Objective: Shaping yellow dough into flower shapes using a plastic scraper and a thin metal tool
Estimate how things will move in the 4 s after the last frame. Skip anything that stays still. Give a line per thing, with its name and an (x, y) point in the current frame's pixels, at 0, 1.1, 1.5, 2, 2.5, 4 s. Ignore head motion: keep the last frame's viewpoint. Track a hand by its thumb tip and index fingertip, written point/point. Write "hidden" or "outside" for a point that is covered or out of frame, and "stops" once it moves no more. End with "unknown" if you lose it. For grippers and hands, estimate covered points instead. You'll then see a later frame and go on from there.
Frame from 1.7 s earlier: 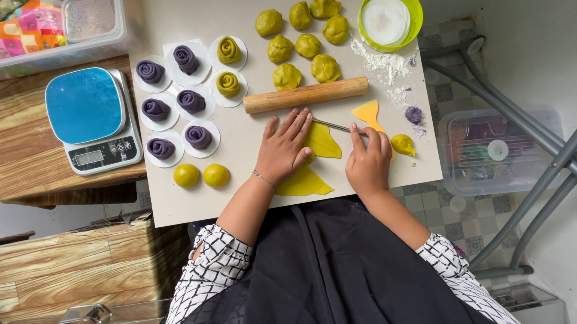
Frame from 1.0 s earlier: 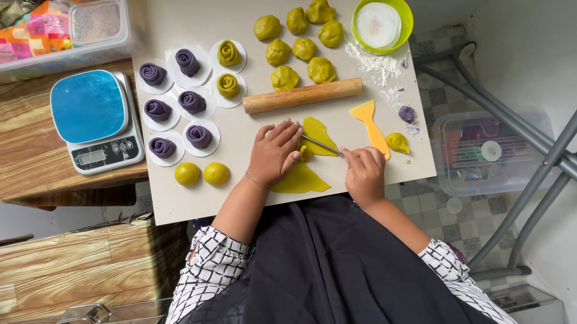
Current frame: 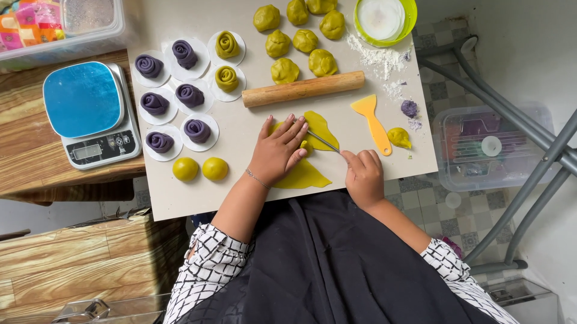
thin metal rod: (332, 148) (326, 150) (318, 138) (332, 144) (333, 141) (340, 137)
left hand: (306, 151)/(308, 126) (299, 148)/(298, 128) (303, 148)/(302, 128) (307, 148)/(307, 124) (310, 143)/(311, 118) (314, 129)/(323, 107)
right hand: (355, 156)/(344, 155) (354, 160)/(342, 156) (355, 157)/(343, 155) (355, 157)/(345, 153) (361, 157)/(346, 148) (367, 156)/(352, 144)

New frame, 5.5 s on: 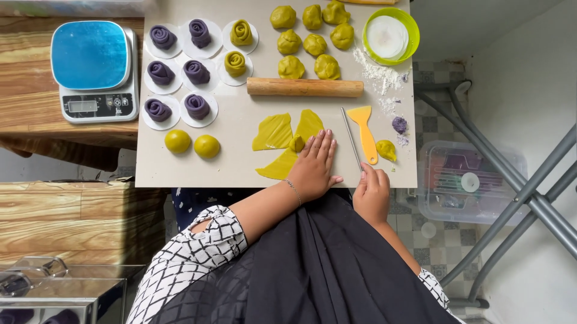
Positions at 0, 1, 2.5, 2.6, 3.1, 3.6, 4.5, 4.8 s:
thin metal rod: (352, 141) (327, 130) (278, 129) (278, 129) (280, 124) (282, 122) (280, 119) (282, 115)
left hand: (344, 179)/(334, 142) (285, 149)/(280, 128) (289, 162)/(277, 129) (290, 166)/(277, 133) (288, 150)/(279, 122) (290, 145)/(279, 116) (293, 142)/(278, 115) (293, 136)/(279, 109)
right hand: (365, 172)/(361, 164) (352, 155)/(349, 153) (313, 133)/(306, 131) (313, 133)/(305, 130) (317, 131)/(308, 127) (321, 128)/(308, 122) (328, 132)/(311, 123) (329, 131)/(312, 119)

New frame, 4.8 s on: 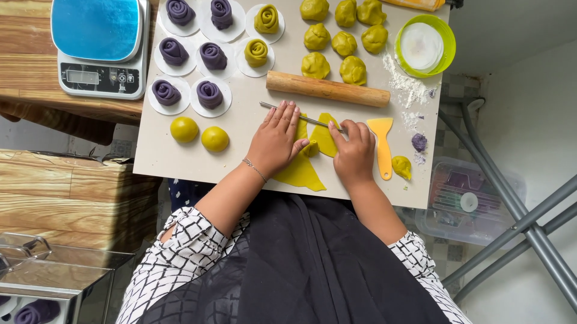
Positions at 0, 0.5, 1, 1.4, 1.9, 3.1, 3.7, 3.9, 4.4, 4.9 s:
thin metal rod: (300, 117) (302, 114) (318, 108) (327, 111) (363, 146) (364, 143) (357, 146) (363, 142) (350, 164) (351, 165)
left hand: (310, 141)/(298, 110) (303, 132)/(297, 104) (288, 147)/(289, 126) (302, 147)/(309, 124) (301, 138)/(306, 114) (307, 151)/(306, 125) (312, 158)/(312, 144) (311, 152)/(311, 145) (306, 145)/(309, 142) (303, 147)/(308, 143)
right hand: (348, 141)/(332, 126) (343, 128)/(340, 124) (362, 124)/(359, 129) (372, 131)/(369, 132) (397, 180)/(397, 182) (372, 170)/(375, 166) (369, 164)/(374, 166) (374, 166)/(377, 169) (329, 164)/(335, 165) (331, 161)/(337, 163)

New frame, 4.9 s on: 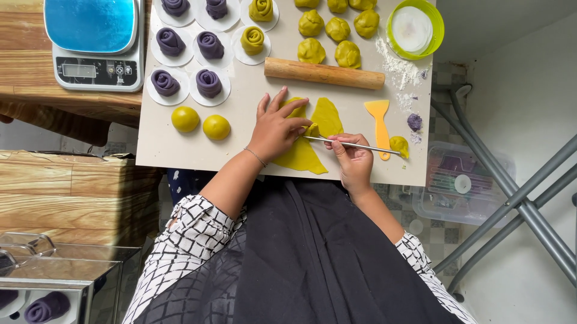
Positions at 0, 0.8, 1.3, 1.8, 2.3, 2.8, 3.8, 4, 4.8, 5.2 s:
thin metal rod: (352, 145) (354, 143) (367, 153) (358, 141) (366, 125) stops
orange plastic scraper: (380, 129) (380, 129) (380, 129) (380, 129) (394, 120) (388, 123) (392, 123) (405, 128) (401, 141) (397, 137)
left hand: (305, 130)/(309, 126) (304, 130)/(309, 126) (303, 129)/(308, 126) (297, 123)/(301, 103) (272, 141)/(272, 116) (268, 146)/(269, 121) (278, 151)/(278, 124) (278, 152)/(278, 127) (281, 153)/(276, 124) (279, 150)/(276, 122)
right hand: (333, 140)/(339, 141) (336, 138)/(341, 139) (357, 145)/(358, 144) (360, 140)/(357, 130) (383, 134)/(386, 124) (381, 136)/(394, 126) (379, 137)/(382, 133) (391, 143)/(392, 137) (391, 152)/(394, 141) (387, 150)/(394, 136)

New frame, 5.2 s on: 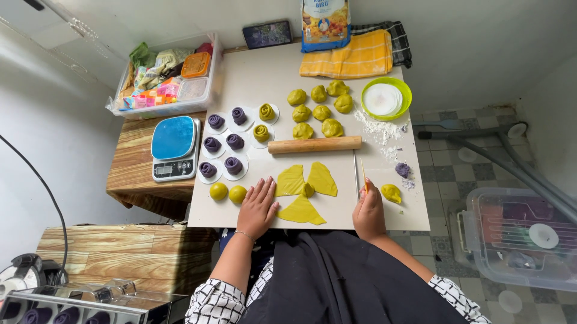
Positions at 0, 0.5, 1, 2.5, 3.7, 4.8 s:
orange plastic scraper: (365, 181) (364, 181) (363, 181) (359, 185) (352, 190) (337, 191)
left hand: (278, 203)/(275, 183) (277, 203)/(274, 182) (276, 201)/(273, 180) (275, 205)/(270, 182) (273, 203)/(276, 190) (294, 200)/(297, 188)
right hand: (363, 194)/(366, 181) (363, 192)/(366, 181) (363, 193)/(366, 182) (358, 193)/(360, 186) (359, 199)/(361, 189) (343, 198)/(346, 191)

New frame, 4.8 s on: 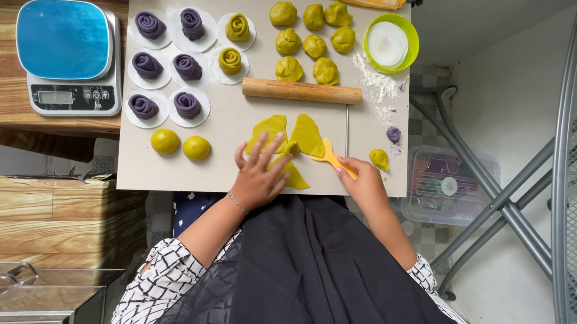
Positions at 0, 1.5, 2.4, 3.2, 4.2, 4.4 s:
orange plastic scraper: (336, 162) (327, 137) (321, 130) (340, 138) (336, 129) (336, 132)
left hand: (285, 169)/(289, 155) (256, 154)/(265, 133) (252, 153)/(259, 131) (252, 154)/(257, 134) (307, 128)/(316, 123) (307, 129)/(313, 123)
right hand: (338, 169)/(340, 160) (328, 141)/(329, 132) (323, 132)/(322, 123) (348, 141)/(342, 133) (339, 129)/(336, 124) (342, 132)/(340, 127)

